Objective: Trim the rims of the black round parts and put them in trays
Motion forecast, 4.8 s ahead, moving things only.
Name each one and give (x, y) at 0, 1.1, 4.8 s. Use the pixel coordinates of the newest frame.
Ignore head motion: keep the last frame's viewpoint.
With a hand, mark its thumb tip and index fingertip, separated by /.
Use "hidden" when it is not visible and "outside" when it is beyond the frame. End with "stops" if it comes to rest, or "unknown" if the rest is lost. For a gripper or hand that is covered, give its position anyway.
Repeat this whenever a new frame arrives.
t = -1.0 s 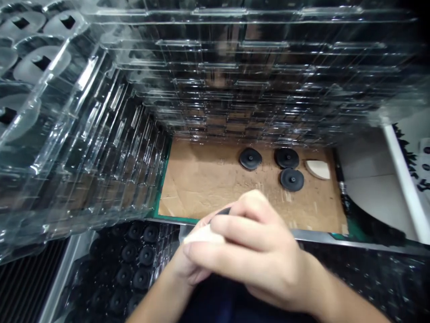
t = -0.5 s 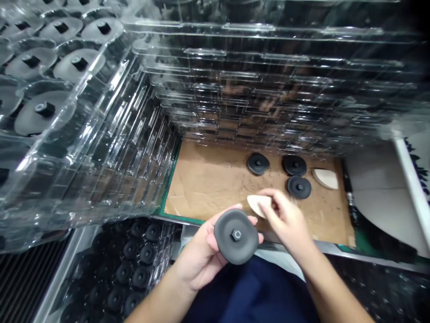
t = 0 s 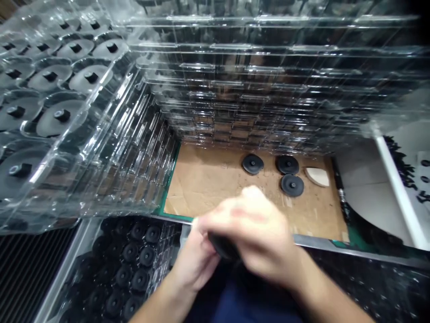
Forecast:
black round part: hidden (211, 230) outside
cream wedge-shaped trimming pad: (200, 222) (248, 197) hidden
right hand: (228, 217)/(208, 223) (253, 202)/(247, 191) unknown

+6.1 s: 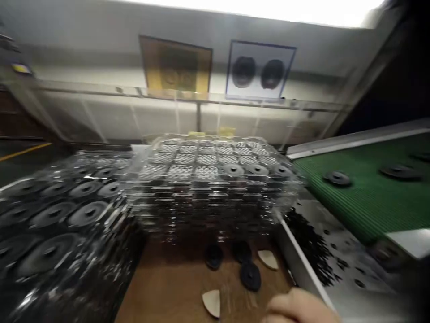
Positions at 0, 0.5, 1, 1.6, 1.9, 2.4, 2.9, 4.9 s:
cream wedge-shaped trimming pad: (212, 302) (212, 302) (212, 302) (212, 302) (212, 302) (211, 312) (177, 320) (198, 303)
black round part: (337, 179) (339, 175) (305, 233) outside outside outside outside hidden

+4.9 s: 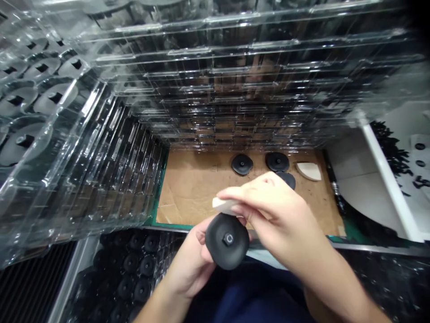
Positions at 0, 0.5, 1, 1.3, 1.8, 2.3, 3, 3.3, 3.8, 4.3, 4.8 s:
cream wedge-shaped trimming pad: (226, 205) (243, 204) (248, 189) (213, 213) (208, 241) (227, 230) (247, 199) (204, 209) (262, 211) (222, 217) (243, 218)
black round part: hidden (207, 211) (212, 204) (213, 223) (208, 224) (210, 221) (215, 212) (214, 224) (217, 219) (221, 218) (215, 214)
right hand: (226, 219)/(203, 222) (246, 197)/(241, 191) (243, 196)/(237, 186) (214, 217)/(198, 212) (224, 234)/(206, 227) (233, 239)/(215, 230) (243, 209)/(231, 192) (215, 229)/(196, 223) (259, 208)/(250, 198) (242, 221)/(218, 221) (244, 210)/(239, 208)

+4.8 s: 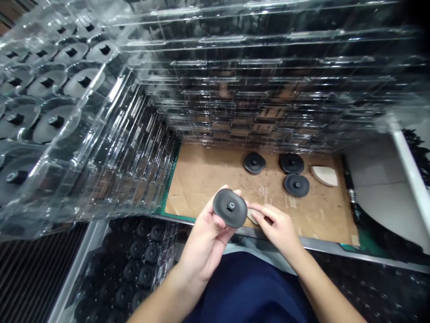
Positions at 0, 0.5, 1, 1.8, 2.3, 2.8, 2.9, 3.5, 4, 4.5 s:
cream wedge-shaped trimming pad: (253, 216) (223, 208) (227, 235) (244, 224) (231, 225) (206, 204) (236, 197) (247, 214) (233, 231) (240, 209)
black round part: (230, 208) (229, 224) (236, 244) (238, 242) (240, 241) (225, 219) (223, 215) (213, 196) (223, 211) (231, 227)
left hand: (225, 215)/(227, 189) (233, 223)/(232, 196) (237, 242)/(243, 208) unknown
right hand: (255, 208)/(249, 206) (230, 214)/(211, 207) (242, 240)/(220, 254) (252, 236)/(223, 236) (250, 231)/(216, 236) (239, 212)/(215, 206) (239, 205)/(218, 195) (251, 209)/(244, 205) (233, 224)/(215, 220) (257, 219)/(233, 215)

